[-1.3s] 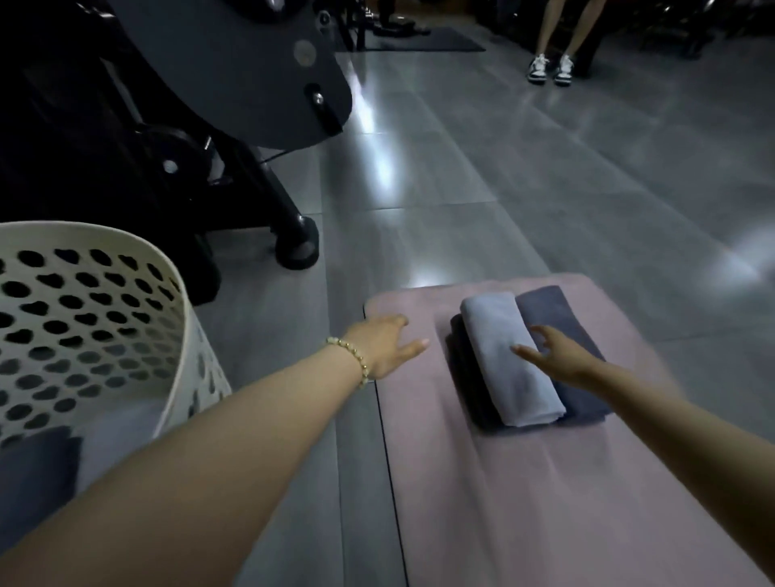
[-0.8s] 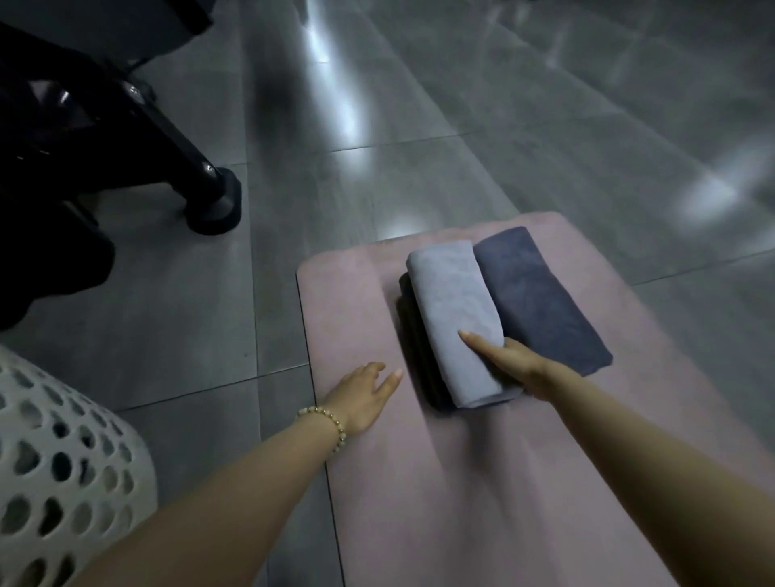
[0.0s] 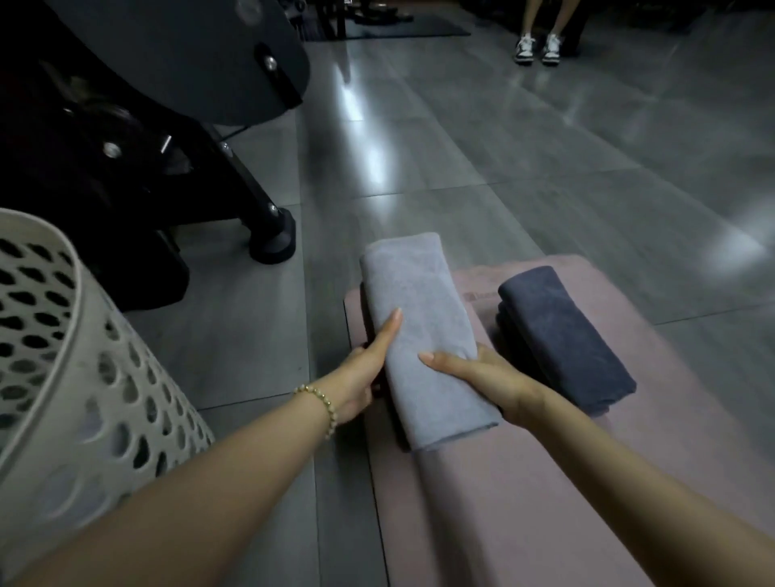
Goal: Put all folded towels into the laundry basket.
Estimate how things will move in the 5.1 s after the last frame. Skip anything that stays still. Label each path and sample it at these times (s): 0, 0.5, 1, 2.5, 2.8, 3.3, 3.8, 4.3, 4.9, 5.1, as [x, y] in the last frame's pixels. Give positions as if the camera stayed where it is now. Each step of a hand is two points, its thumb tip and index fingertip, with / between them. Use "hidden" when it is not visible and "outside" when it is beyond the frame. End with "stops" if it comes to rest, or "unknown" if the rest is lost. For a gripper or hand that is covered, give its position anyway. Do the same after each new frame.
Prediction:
folded towel stack with light grey top: [425, 339] [166, 115] outside outside stops
folded dark blue towel stack: [564, 339] [564, 339] [564, 339] [564, 339] [564, 339] [564, 339] [564, 339] [557, 340] [497, 332] [438, 263]
left hand: [413, 311]/[412, 334] [93, 19]/[211, 116] unknown
right hand: [424, 360]/[417, 353] [93, 85]/[153, 165] unknown

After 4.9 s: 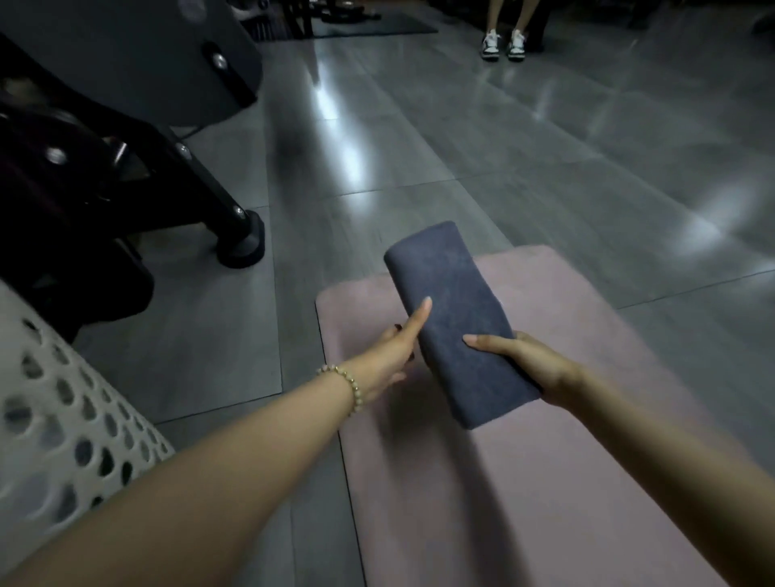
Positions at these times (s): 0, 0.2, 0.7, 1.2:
folded dark blue towel stack: [460, 323] [386, 256] outside outside
left hand: [439, 292]/[426, 326] [359, 200]/[383, 247] unknown
right hand: [466, 345]/[460, 349] [387, 285]/[389, 290] unknown

